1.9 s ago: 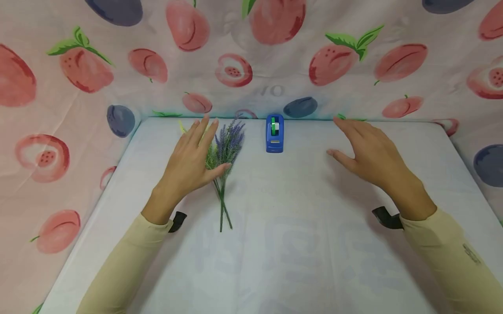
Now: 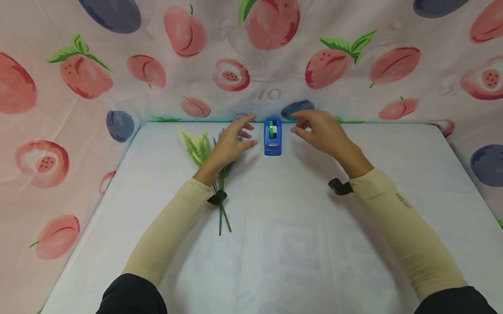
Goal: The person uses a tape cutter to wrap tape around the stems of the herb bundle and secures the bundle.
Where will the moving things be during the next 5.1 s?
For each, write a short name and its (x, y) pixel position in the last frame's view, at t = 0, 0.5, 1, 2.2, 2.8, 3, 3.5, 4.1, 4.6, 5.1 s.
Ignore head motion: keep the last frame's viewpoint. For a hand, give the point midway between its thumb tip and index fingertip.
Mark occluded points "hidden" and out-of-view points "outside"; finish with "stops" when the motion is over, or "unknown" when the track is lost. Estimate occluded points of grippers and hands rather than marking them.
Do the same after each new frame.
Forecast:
left hand: (258, 129) (264, 129) (270, 129) stops
right hand: (292, 125) (284, 126) (277, 126) (270, 128) (272, 131) (272, 132) (275, 132) (276, 135) (279, 130) (275, 134)

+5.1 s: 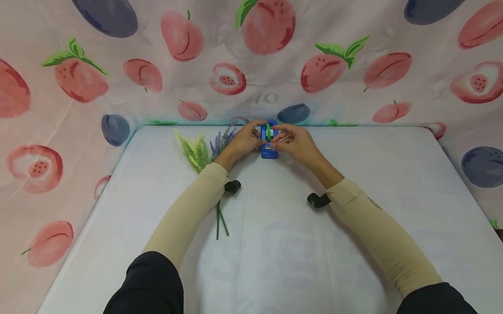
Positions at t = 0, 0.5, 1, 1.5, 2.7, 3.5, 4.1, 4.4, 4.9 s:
right hand: (272, 137) (273, 149) (270, 150) (273, 153) (275, 157) (274, 162) (274, 168) (274, 171) (274, 174)

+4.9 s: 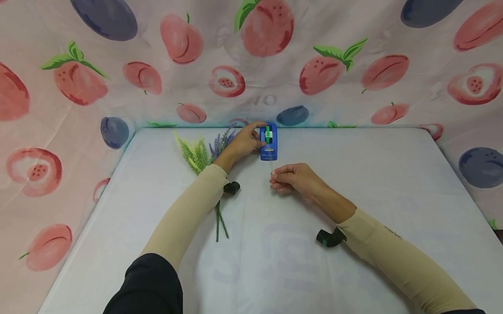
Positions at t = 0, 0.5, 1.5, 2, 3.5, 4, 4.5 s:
bundle of green and purple herb sprigs: (206, 162) (206, 162) (206, 162) (206, 162) (206, 162) (217, 172) (216, 170)
left hand: (268, 134) (268, 135) (268, 135) (268, 134) (221, 181) (226, 205) (224, 202)
right hand: (273, 176) (274, 178) (273, 186) (272, 193) stops

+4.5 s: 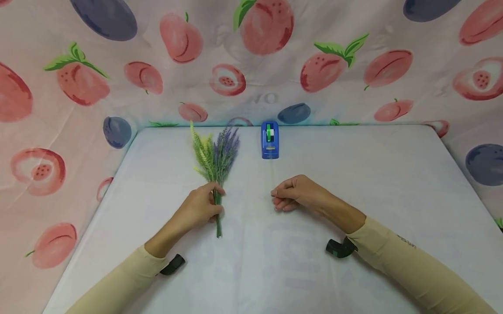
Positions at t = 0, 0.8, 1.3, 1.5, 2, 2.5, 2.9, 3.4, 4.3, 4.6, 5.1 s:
bundle of green and purple herb sprigs: (215, 169) (225, 165) (249, 146) (272, 143) (307, 162) (310, 166) (311, 164) (315, 164) (321, 171) (326, 175) (329, 175)
left hand: (226, 200) (226, 200) (243, 190) (254, 184) (268, 184) (268, 187) (268, 184) stops
right hand: (274, 195) (274, 195) (273, 195) (272, 195) (275, 197) (274, 195) (272, 190) (280, 184) (279, 186) (280, 186) (279, 181)

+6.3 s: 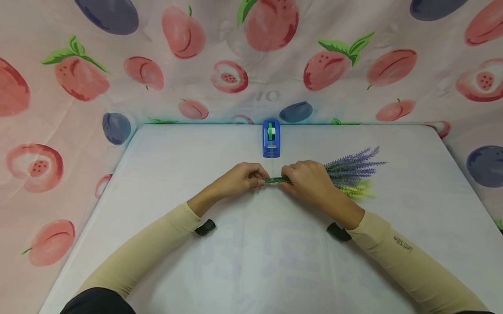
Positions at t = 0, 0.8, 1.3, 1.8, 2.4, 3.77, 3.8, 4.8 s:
bundle of green and purple herb sprigs: (332, 175) (329, 170) (328, 168) (331, 170) (330, 164) (328, 164) (328, 165) (328, 156)
left hand: (267, 181) (265, 180) (263, 179) (262, 174) (261, 172) (260, 165) stops
right hand: (284, 181) (281, 176) (284, 174) (283, 173) (283, 169) (280, 165) (280, 165) (285, 162)

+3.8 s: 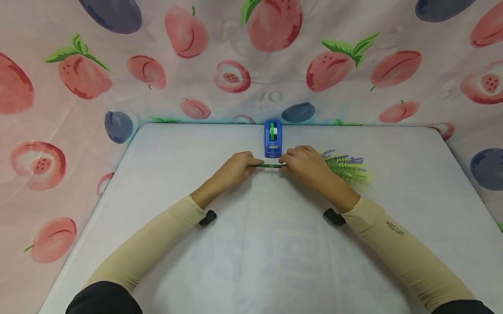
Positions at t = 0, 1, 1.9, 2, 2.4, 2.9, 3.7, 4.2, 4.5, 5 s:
bundle of green and purple herb sprigs: (330, 166) (330, 157) (331, 155) (331, 155) (330, 154) (330, 153) (326, 149) stops
left hand: (262, 165) (262, 163) (261, 161) (261, 161) (261, 159) (261, 157) (261, 155) (259, 154) (264, 148) (267, 149)
right hand: (282, 166) (286, 162) (284, 160) (285, 160) (285, 159) (285, 157) (285, 154) (286, 152) (284, 149) (282, 150)

